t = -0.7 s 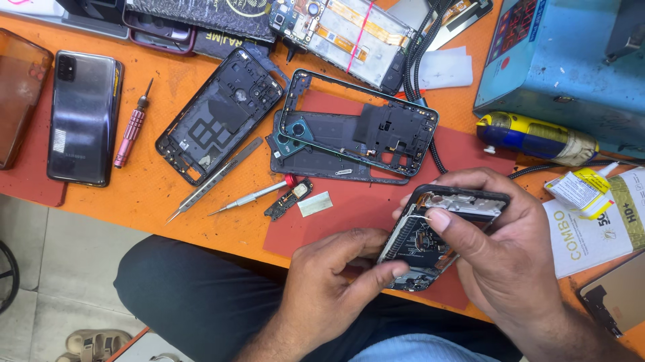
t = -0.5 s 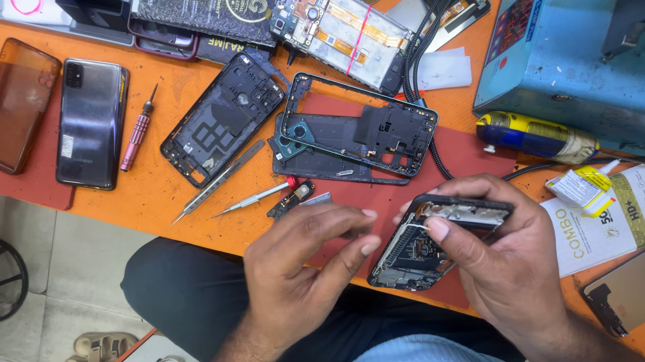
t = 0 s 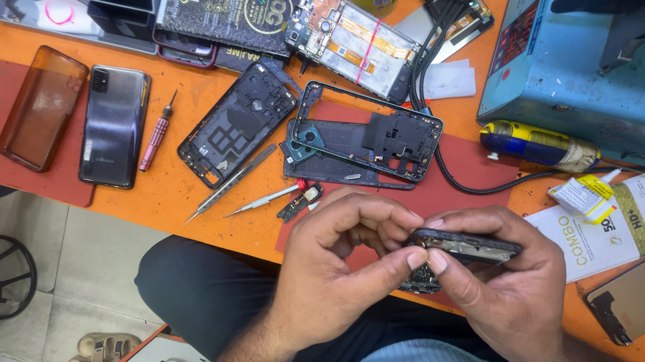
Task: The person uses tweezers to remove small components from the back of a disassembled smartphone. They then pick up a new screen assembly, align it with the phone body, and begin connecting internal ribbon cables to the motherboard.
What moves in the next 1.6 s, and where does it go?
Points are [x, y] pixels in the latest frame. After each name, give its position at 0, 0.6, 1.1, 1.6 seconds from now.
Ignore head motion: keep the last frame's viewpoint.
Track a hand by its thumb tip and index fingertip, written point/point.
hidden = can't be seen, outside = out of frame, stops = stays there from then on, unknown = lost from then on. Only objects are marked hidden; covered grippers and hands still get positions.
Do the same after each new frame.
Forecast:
opened black smartphone body: [453, 255] [462, 284] [466, 297] [463, 305]
left hand: [416, 259]/[410, 222] [405, 293]/[412, 255] [419, 297]/[415, 267] [422, 297]/[412, 273]
right hand: [436, 258]/[442, 231] [456, 283]/[450, 258] [456, 293]/[451, 273] [454, 301]/[453, 278]

